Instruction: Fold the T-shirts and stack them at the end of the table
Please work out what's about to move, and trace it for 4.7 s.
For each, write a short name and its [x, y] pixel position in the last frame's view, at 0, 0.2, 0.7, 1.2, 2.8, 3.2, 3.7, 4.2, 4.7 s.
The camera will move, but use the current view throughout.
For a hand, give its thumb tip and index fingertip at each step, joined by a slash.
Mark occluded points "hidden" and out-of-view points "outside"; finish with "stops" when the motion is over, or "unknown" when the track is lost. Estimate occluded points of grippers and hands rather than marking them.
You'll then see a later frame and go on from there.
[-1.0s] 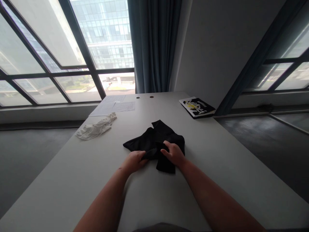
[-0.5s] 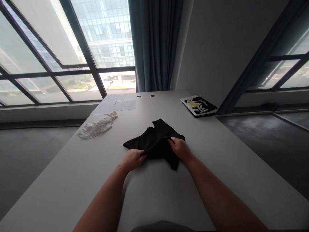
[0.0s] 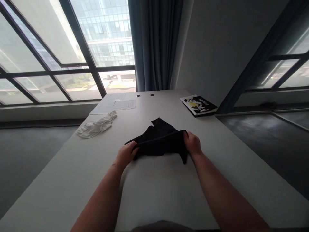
left hand: [138, 148]/[138, 149] [136, 146]/[138, 143] [134, 142]/[133, 147] [138, 147]/[140, 147] [128, 141]/[130, 142] [132, 143]/[129, 141] [140, 148]/[143, 143] [143, 149]/[144, 146] [144, 151]/[144, 147]
right hand: [183, 132]/[183, 138] [184, 131]/[186, 138] [195, 129]/[194, 135] [182, 138]/[178, 130] unknown

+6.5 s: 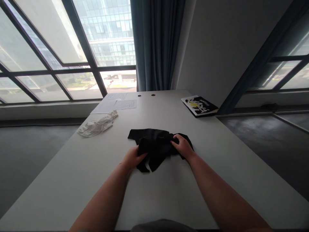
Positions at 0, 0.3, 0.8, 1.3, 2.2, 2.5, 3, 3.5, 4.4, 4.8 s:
black Nike T-shirt: [158, 145] [157, 149] [155, 149] [157, 145] [164, 143] [166, 140] [167, 137] [168, 143] [157, 148] [160, 147]
left hand: [147, 152]/[146, 151] [131, 142]/[137, 144] [128, 140]/[126, 136] [150, 159]/[150, 148] [135, 142]/[134, 141] [152, 158]/[156, 153] [146, 153]/[149, 150] [154, 166]/[157, 166] [140, 149]/[139, 141] [136, 147]/[137, 141]
right hand: [172, 141]/[173, 140] [177, 137]/[179, 137] [175, 139]/[172, 139] [164, 146]/[161, 140] [178, 135]/[176, 133] [179, 131]/[177, 129] [162, 162]/[157, 157] [183, 145]/[181, 141] [164, 152]/[161, 144] [181, 153]/[179, 145]

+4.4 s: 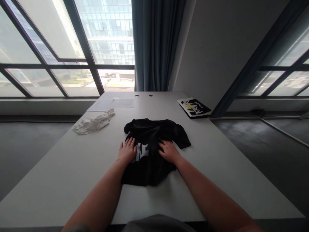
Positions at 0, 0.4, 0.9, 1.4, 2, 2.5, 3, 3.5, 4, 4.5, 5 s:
black Nike T-shirt: [153, 146] [155, 145] [156, 145] [147, 143] [140, 138] [138, 137] [137, 137] [138, 138] [143, 139] stops
left hand: [136, 147]/[135, 139] [132, 145]/[133, 139] [142, 151]/[144, 149] [127, 143]/[129, 139] [154, 159]/[154, 153] [151, 154]/[152, 156] [142, 142]/[141, 147] [144, 146]/[143, 146] [144, 145]/[145, 145] [145, 146]/[144, 147] [149, 155]/[147, 151]
right hand: [159, 150]/[157, 143] [175, 151]/[173, 144] [176, 150]/[175, 151] [174, 152]/[173, 147] [162, 159]/[160, 151] [153, 157]/[152, 149] [161, 152]/[159, 152] [162, 151]/[164, 151] [157, 155]/[158, 149] [161, 148]/[162, 150] [168, 148]/[173, 151]

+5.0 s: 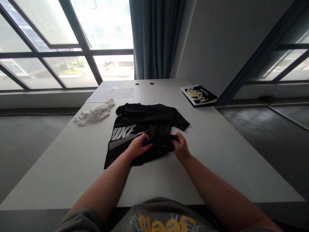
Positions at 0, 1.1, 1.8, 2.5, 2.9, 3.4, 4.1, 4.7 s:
black Nike T-shirt: [144, 129] [148, 132] [154, 131] [157, 136] [159, 139] [159, 141] [156, 144] [155, 143]
left hand: [150, 145]/[148, 141] [145, 137]/[146, 138] [157, 156]/[160, 143] [165, 168]/[168, 154] [145, 153]/[147, 143] [142, 159]/[144, 148] [130, 163]/[129, 151] [138, 153]/[136, 143]
right hand: [170, 137]/[175, 140] [168, 136]/[164, 133] [177, 125]/[179, 120] [197, 160]/[191, 150] [205, 164]/[197, 152] [209, 163]/[199, 153] [202, 168]/[196, 156] [179, 152]/[175, 142]

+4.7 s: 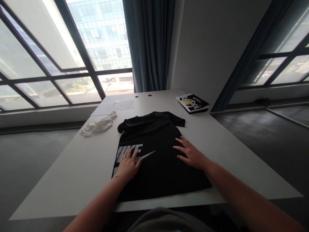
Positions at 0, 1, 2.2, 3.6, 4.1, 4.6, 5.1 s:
black Nike T-shirt: [155, 150] [155, 149] [155, 148] [153, 145] [153, 146] [150, 143] [152, 144]
left hand: [140, 159]/[137, 151] [143, 140]/[140, 135] stops

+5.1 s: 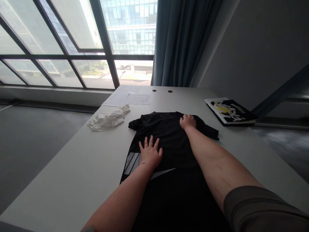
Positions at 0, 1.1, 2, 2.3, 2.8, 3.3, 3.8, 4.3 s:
black Nike T-shirt: [173, 159] [175, 160] [175, 160] [177, 163] [187, 179] stops
right hand: [181, 118]/[182, 117] [214, 129]/[215, 128] [213, 125]/[214, 124] [214, 137]/[214, 132] [213, 161]/[210, 151] [218, 164]/[213, 153] [224, 167]/[217, 157] [218, 148]/[216, 133]

